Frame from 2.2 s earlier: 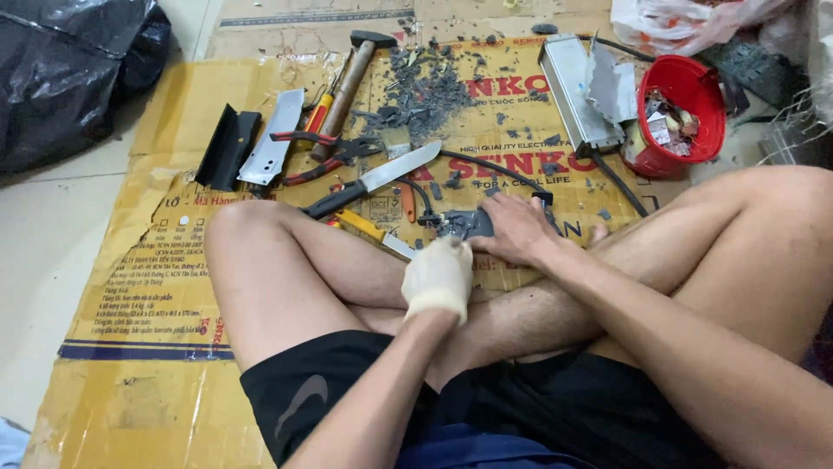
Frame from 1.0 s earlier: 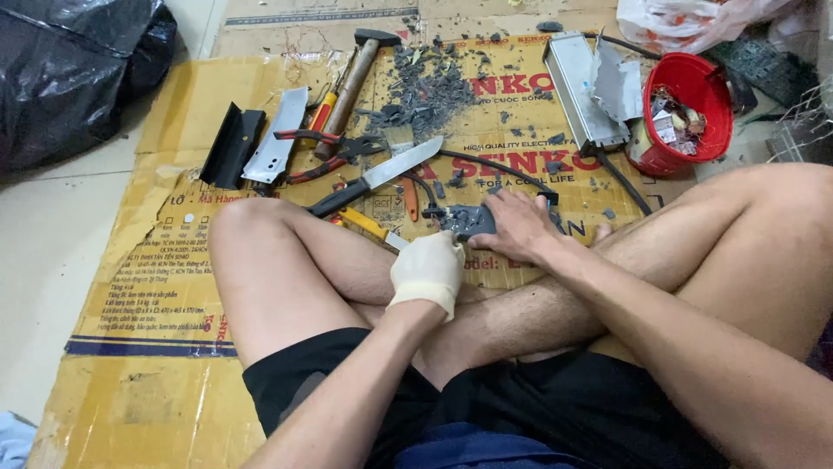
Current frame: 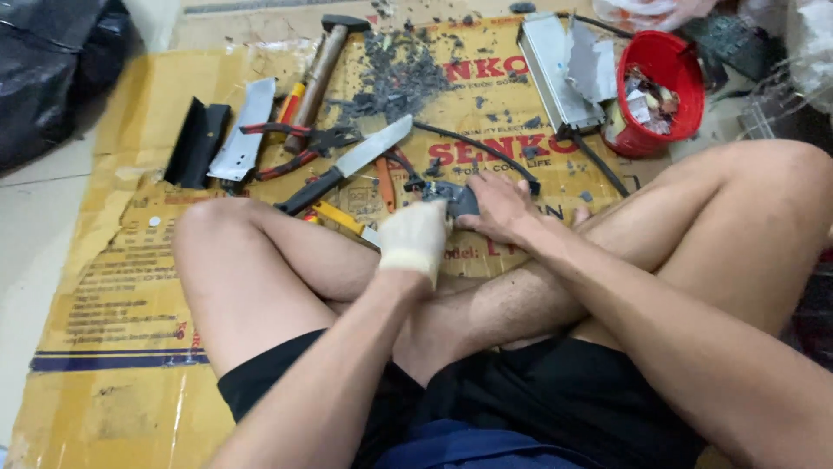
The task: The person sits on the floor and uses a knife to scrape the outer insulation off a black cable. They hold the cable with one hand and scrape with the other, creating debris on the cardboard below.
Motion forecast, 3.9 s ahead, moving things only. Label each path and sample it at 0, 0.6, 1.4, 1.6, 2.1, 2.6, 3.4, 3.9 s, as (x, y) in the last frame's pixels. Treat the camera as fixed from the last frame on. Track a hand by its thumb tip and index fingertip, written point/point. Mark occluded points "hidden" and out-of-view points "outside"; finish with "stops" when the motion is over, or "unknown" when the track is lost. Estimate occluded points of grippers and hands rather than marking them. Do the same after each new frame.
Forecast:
left hand: (434, 216)/(441, 216) (426, 221)/(424, 218) (427, 224)/(425, 218) (430, 225)/(426, 219) (436, 232)/(440, 234) (431, 222)/(437, 219) (436, 220)/(435, 215) (433, 220)/(435, 208)
right hand: (456, 223)/(468, 192) (436, 207)/(442, 192) (447, 209)/(447, 194) (447, 209)/(446, 195) (448, 209)/(448, 195) (448, 206)/(448, 197) (452, 210)/(468, 185) (452, 207)/(462, 183)

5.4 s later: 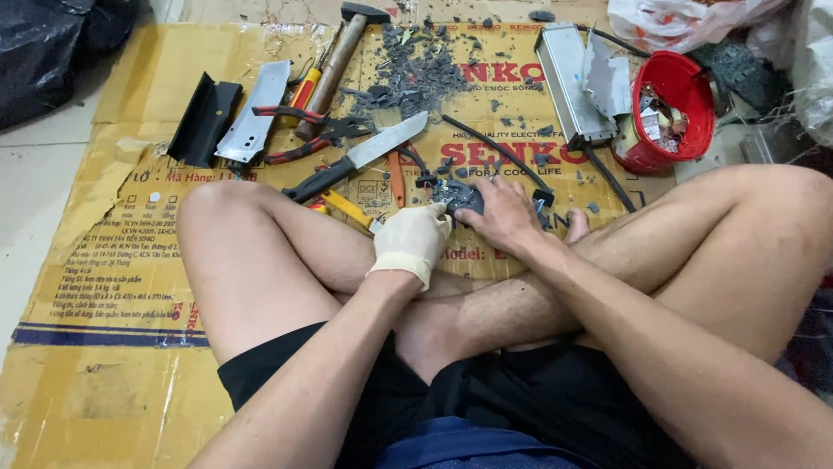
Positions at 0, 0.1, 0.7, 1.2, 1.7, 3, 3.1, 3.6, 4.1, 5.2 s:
small metal scraping tool: (445, 208) (444, 207) (438, 204) (436, 204) (438, 204) (451, 205) (448, 201) (450, 194) (452, 187) (465, 219)
left hand: (443, 220)/(449, 209) (443, 221)/(449, 209) (439, 219)/(443, 209) (435, 211)/(440, 205) (438, 214)/(443, 206) (443, 211)/(449, 204) (446, 208)/(449, 208) (450, 209)/(448, 214) (456, 210)/(445, 209) (455, 229)/(461, 235)
right hand: (460, 215)/(472, 190) (459, 216)/(471, 191) (459, 211)/(469, 186) (461, 210)/(471, 185) (459, 210)/(471, 185) (467, 210)/(482, 183) (466, 212)/(483, 184) (469, 217)/(482, 187) (478, 222)/(495, 190) (480, 225)/(497, 196)

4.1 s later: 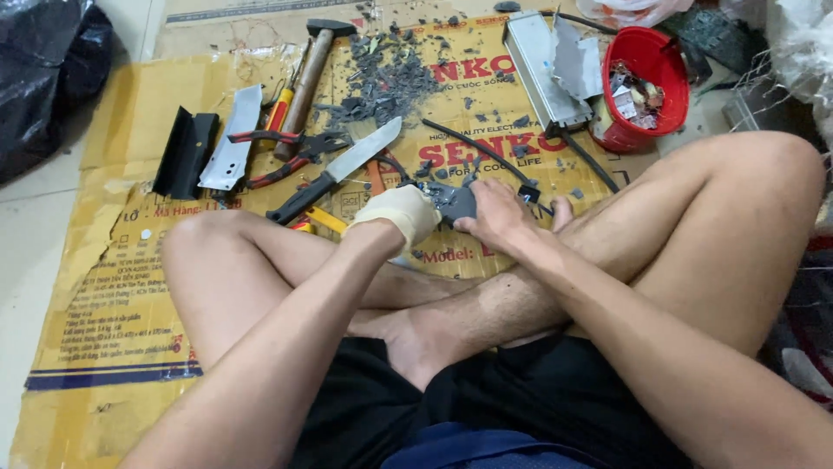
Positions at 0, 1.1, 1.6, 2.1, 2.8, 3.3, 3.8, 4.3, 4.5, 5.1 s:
dark grey potted circuit module with black cables: (461, 205) (461, 205) (457, 208) (457, 203) (453, 207) (464, 207) (465, 203) (456, 203) (462, 217) (481, 213)
small metal scraping tool: (427, 195) (446, 225) (440, 226) (434, 224) (439, 223) (444, 222) (444, 216) (443, 210) (444, 212) hidden
left hand: (432, 218)/(423, 218) (437, 236)/(445, 241) (435, 239)/(440, 245) (420, 238)/(430, 234) (429, 236)/(429, 237) (440, 230)/(444, 228) (449, 228)/(453, 230) (431, 231)/(437, 218) (430, 227)/(441, 219) (459, 215)/(458, 217)
right hand: (460, 226)/(474, 192) (461, 229)/(476, 198) (457, 229)/(472, 197) (454, 218)/(476, 196) (463, 229)/(469, 194) (459, 229)/(480, 196) (464, 224)/(478, 197) (454, 225)/(468, 194) (460, 236)/(460, 202) (475, 226)/(481, 205)

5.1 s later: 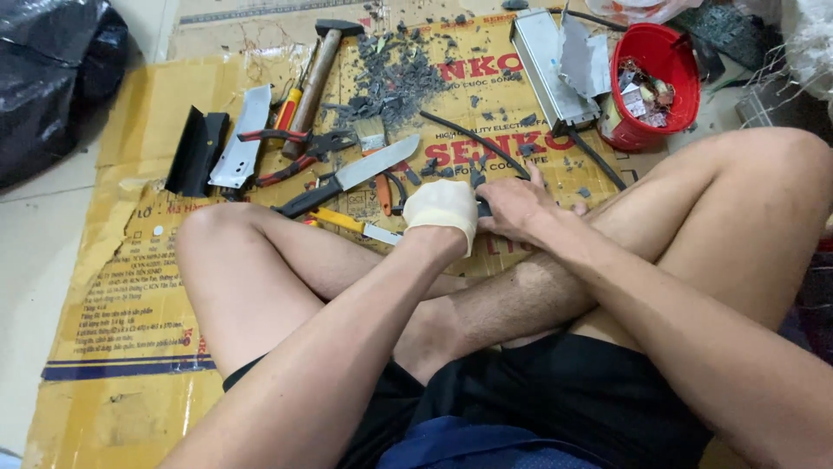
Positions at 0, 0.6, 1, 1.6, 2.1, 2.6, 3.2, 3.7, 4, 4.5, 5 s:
dark grey potted circuit module with black cables: (483, 210) (470, 213) (458, 218) (475, 209) (477, 214) (475, 223) (489, 207) (475, 223) (467, 226) (467, 213) (478, 212)
small metal scraping tool: hidden hidden (438, 212) hidden hidden (461, 207) (457, 210) (453, 213) (450, 216) (452, 203) (447, 205)
left hand: (461, 211)/(460, 213) (448, 206)/(446, 213) (433, 226)/(439, 223) (454, 218)/(445, 224) (448, 218)/(453, 224) (449, 214)/(458, 217) (483, 211)/(474, 217) (471, 215)/(459, 227) (447, 220)/(442, 231) (444, 219)/(437, 226) (464, 223)/(460, 224)
right hand: (477, 222)/(484, 202) (472, 222)/(480, 198) (460, 188)/(462, 188) (472, 215)/(475, 202) (471, 217)/(478, 204) (471, 208)/(472, 203) (479, 208)/(477, 206) (474, 223)/(472, 208) (472, 200)/(472, 204) (465, 215)/(464, 203) (470, 218)/(470, 210)

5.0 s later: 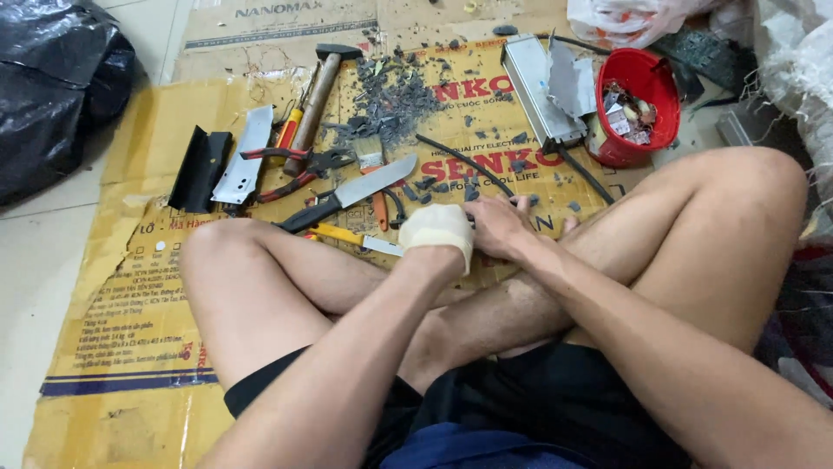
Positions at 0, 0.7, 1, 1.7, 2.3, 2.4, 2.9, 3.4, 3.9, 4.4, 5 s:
dark grey potted circuit module with black cables: (471, 227) (454, 226) (456, 226) (452, 224) (438, 231) (436, 230) (438, 237) (444, 236) (443, 233) (440, 232) (434, 241)
small metal scraping tool: (441, 219) (433, 223) (443, 221) (426, 222) (413, 223) (407, 222) (416, 229) (426, 236) (430, 215) (416, 221) hidden
left hand: (457, 236)/(453, 237) (417, 227)/(426, 231) (430, 237)/(432, 241) (443, 218)/(441, 229) (407, 226)/(414, 228) (402, 229)/(407, 232) (414, 226)/(409, 230) (423, 241)/(429, 245) (425, 228)/(430, 220) (405, 238)/(411, 230) (389, 240)/(392, 237)
right hand: (464, 232)/(464, 225) (445, 242)/(457, 220) (447, 240)/(461, 221) (448, 237)/(456, 218) (435, 242)/(455, 219) (433, 247)/(454, 220) (435, 255)/(447, 232) (443, 254)/(457, 236) (437, 251)/(453, 232) stops

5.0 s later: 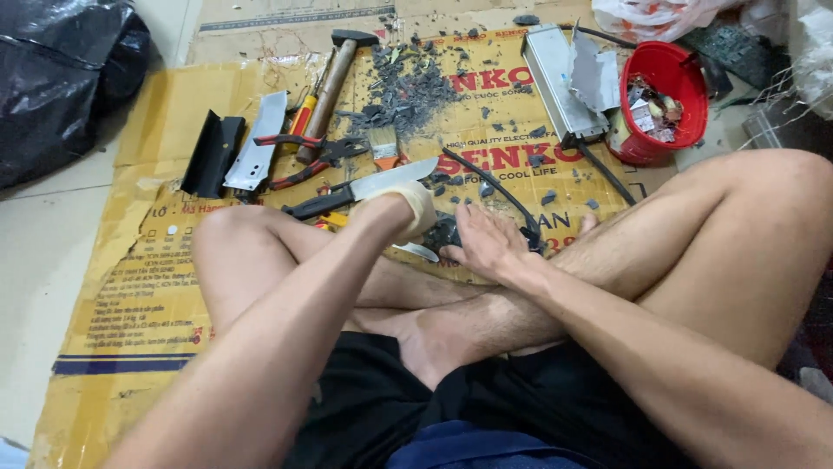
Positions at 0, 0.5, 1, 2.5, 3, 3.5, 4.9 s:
dark grey potted circuit module with black cables: (445, 233) (447, 226) (446, 230) (452, 221) (451, 218) (446, 215) (454, 219)
small metal scraping tool: hidden hidden (416, 222) (429, 212) (427, 210) (424, 208) (428, 202)
left hand: (399, 231)/(403, 228) (427, 228)/(429, 230) (420, 236)/(425, 238) (418, 228)/(422, 233) (423, 221)/(428, 229) (420, 206)/(424, 212) (419, 205)/(407, 208)
right hand: (445, 248)/(465, 225) (447, 244)/(466, 216) (444, 218)/(460, 211) (439, 238)/(455, 210) (438, 233)/(455, 211) (434, 222)/(452, 208) (452, 237)/(464, 205)

